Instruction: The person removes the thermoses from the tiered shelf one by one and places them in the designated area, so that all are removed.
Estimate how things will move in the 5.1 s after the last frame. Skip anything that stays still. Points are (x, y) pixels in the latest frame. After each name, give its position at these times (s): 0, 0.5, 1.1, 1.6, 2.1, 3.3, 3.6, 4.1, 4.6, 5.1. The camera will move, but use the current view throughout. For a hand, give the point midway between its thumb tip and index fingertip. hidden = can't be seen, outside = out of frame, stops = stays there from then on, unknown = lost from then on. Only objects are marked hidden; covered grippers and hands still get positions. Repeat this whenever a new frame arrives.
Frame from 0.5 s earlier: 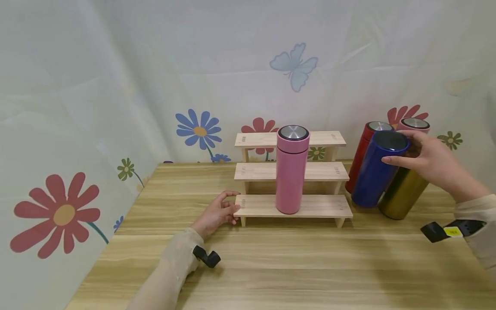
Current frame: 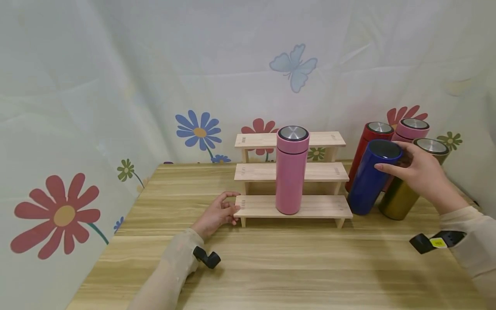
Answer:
right hand: (374, 155) (373, 149) (375, 145) (376, 142) (375, 127) (320, 140) (306, 144) (288, 146) (284, 148) (290, 144)

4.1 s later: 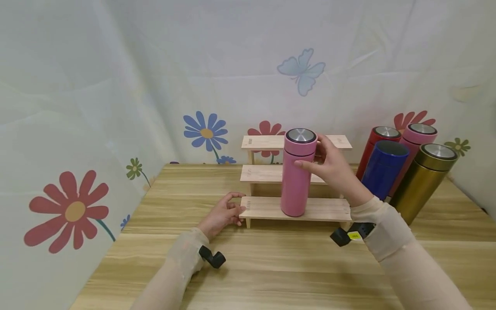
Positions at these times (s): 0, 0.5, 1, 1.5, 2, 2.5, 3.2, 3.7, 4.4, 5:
pink thermos with silver cap: (297, 172) (297, 173) (303, 170) (321, 166) (347, 168) (374, 178) (398, 196) (403, 202) (407, 204) (408, 205)
right hand: (295, 149) (291, 150) (297, 146) (315, 143) (341, 144) (368, 156) (393, 172) (400, 178) (407, 180) (411, 182)

